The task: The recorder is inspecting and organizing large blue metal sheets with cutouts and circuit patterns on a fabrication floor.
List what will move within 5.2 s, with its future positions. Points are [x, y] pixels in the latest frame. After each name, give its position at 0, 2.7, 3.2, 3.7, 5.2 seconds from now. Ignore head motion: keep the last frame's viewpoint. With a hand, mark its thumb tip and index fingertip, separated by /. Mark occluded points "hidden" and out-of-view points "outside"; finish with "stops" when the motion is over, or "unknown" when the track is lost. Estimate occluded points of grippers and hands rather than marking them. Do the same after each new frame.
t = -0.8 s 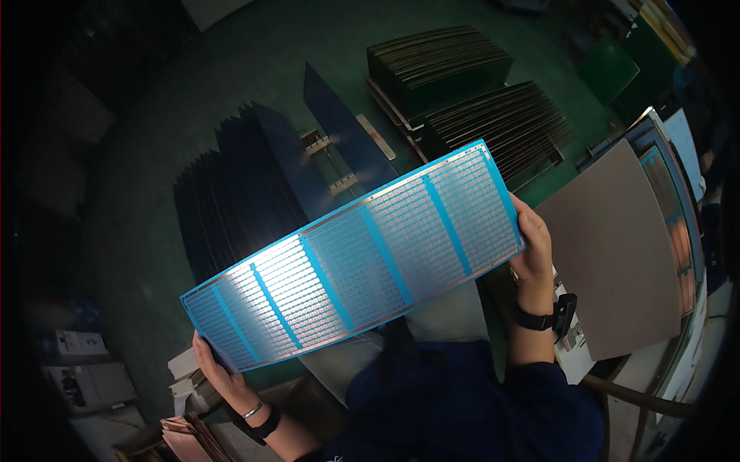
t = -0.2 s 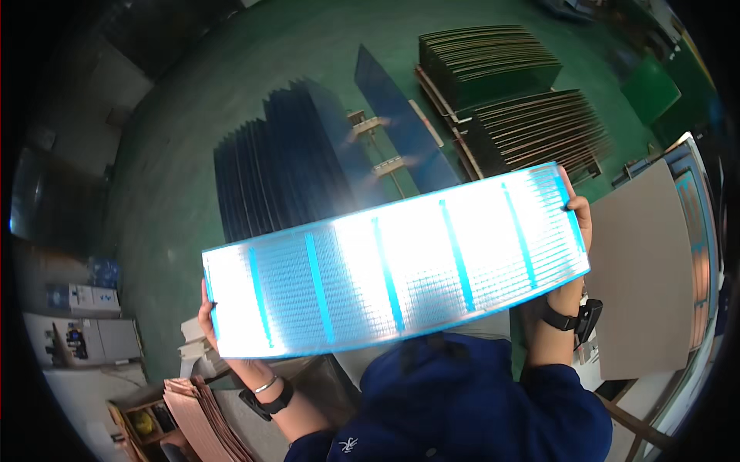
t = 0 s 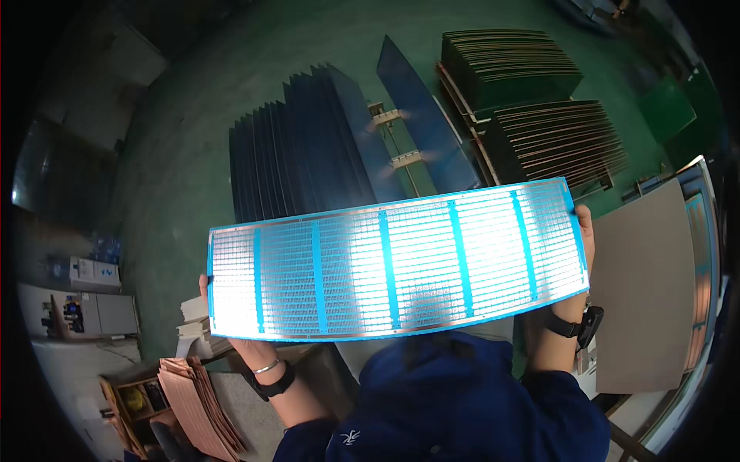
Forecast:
blue circuit-patterned metal sheet: [399, 267] [429, 227] [412, 240] [424, 238] [416, 257]
left hand: [222, 293]/[207, 271] [293, 278]/[301, 260] [252, 277]/[259, 262] [233, 285]/[242, 272] [237, 295]/[222, 271]
right hand: [573, 219]/[568, 201] [600, 207]/[595, 189] [600, 211]/[584, 191] [585, 222]/[564, 204] [568, 221]/[575, 206]

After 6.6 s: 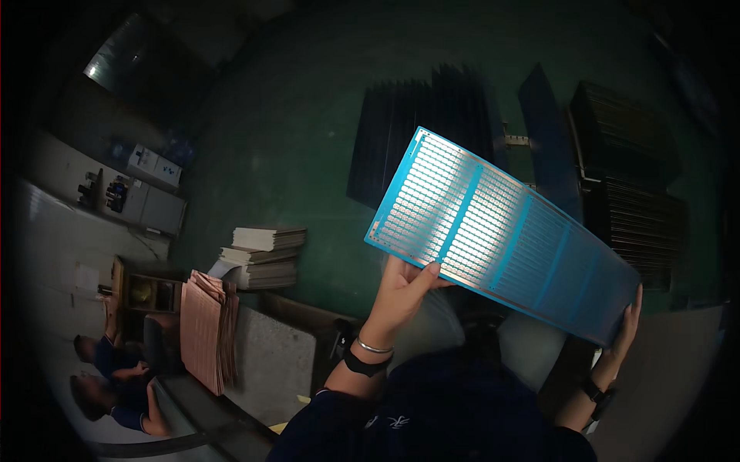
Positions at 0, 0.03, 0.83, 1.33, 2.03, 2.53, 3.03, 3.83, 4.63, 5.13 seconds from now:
blue circuit-patterned metal sheet: [509, 243] [509, 241] [562, 143] [542, 156] [549, 151] stops
blue circuit-patterned metal sheet: [501, 151] [501, 151] [501, 151] [501, 151] [501, 151] [561, 161] [525, 242] [525, 256] [512, 249] [514, 269]
left hand: [433, 262]/[424, 229] [434, 262]/[424, 228] [431, 249]/[439, 227] [423, 252]/[430, 236] [429, 253]/[437, 239] [419, 258]/[427, 243] [402, 236]/[416, 213] [417, 265]/[416, 238] [405, 274]/[406, 245] [375, 261]/[377, 252]
right hand: [631, 303]/[639, 282] [631, 304]/[639, 282] [577, 241]/[578, 234] [548, 222]/[555, 213] [499, 260]/[509, 227] [554, 256]/[549, 252] [594, 311]/[582, 299] [606, 291]/[597, 277] [630, 298]/[628, 287] [649, 305]/[651, 293]

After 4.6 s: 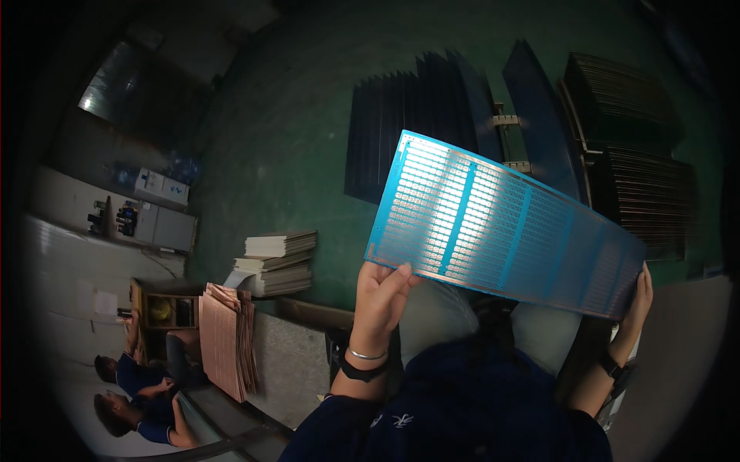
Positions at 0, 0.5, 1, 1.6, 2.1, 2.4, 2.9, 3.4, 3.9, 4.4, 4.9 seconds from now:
blue circuit-patterned metal sheet: [509, 229] [514, 250] [514, 257] [508, 242] [508, 235] [500, 214] [470, 245] [566, 108] [535, 134] [539, 128] [539, 128]
left hand: [404, 264]/[403, 235] [373, 254]/[374, 245] [376, 244]/[380, 215] [375, 239]/[379, 213] [328, 244]/[340, 221] [423, 284]/[427, 245] [386, 274]/[389, 239] [408, 251]/[421, 221] [404, 259]/[417, 237] [414, 255]/[427, 234] unknown
right hand: [644, 271]/[642, 260] [664, 277]/[665, 264] [661, 272]/[668, 255] [644, 289]/[641, 264] [645, 271]/[650, 242] [627, 260]/[631, 228] [623, 268]/[602, 261] [601, 227]/[597, 214] [554, 195]/[559, 182] [556, 235]/[561, 230] [510, 226]/[518, 201]

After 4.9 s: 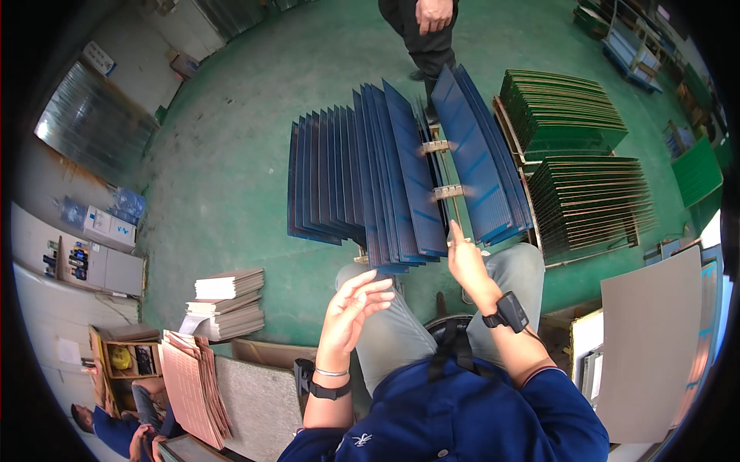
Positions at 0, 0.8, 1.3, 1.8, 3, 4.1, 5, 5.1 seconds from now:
blue circuit-patterned metal sheet: [419, 171] [463, 252] [448, 256] [459, 274] [491, 273] [500, 278] [587, 149] [586, 137]
right hand: [453, 247]/[459, 222] [608, 281]/[592, 278] [607, 264]/[592, 263] [609, 266]/[593, 263] [608, 261]/[592, 253] [612, 276]/[615, 262] [614, 287]/[612, 264] [594, 287]/[596, 263]

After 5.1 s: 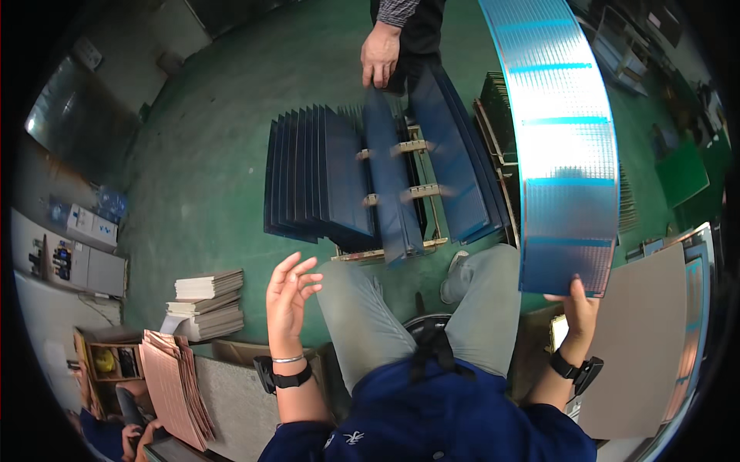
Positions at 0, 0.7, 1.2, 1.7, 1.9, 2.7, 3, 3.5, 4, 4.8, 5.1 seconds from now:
blue circuit-patterned metal sheet: [562, 133] [433, 154] [428, 152] [440, 154] [440, 154] [440, 154] [440, 154] hidden hidden hidden hidden
blue circuit-patterned metal sheet: hidden [393, 168] [393, 168] [393, 168] [393, 168] [390, 242] [383, 267] [394, 272] [405, 262] [437, 273] [433, 272]
left hand: [292, 275]/[295, 254] [309, 281]/[313, 265] unknown
right hand: [574, 284]/[575, 261] [462, 227]/[463, 226] [457, 221]/[461, 219] [418, 266]/[422, 232] [416, 251]/[422, 220] [530, 280]/[513, 267] [512, 280]/[493, 278] [523, 273]/[507, 262] [558, 263]/[545, 254] [585, 270]/[575, 259] [589, 267]/[576, 255]

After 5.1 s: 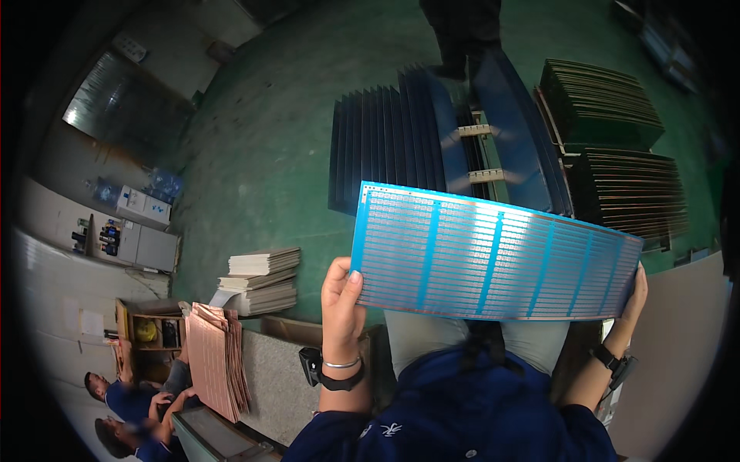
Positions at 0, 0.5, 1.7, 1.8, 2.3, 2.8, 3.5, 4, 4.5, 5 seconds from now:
blue circuit-patterned metal sheet: [497, 256] [496, 260] [517, 267] [519, 264] [530, 254] [512, 260] [578, 110] [496, 141] stops
left hand: [356, 272]/[362, 266] [347, 271]/[356, 268] [345, 261]/[353, 237] [341, 259]/[349, 236] [331, 254]/[338, 236] [321, 251]/[330, 234] [359, 253]/[366, 235] [366, 263]/[374, 246] [379, 257]/[386, 242] [386, 256]/[394, 242]
right hand: [642, 267]/[631, 254] [645, 268]/[635, 253] [655, 276]/[659, 261] [655, 275]/[659, 261] [646, 273]/[651, 265] [648, 259]/[633, 238] [593, 253]/[600, 241] [515, 202]/[522, 185] [519, 201]/[522, 196] [475, 254]/[480, 232]

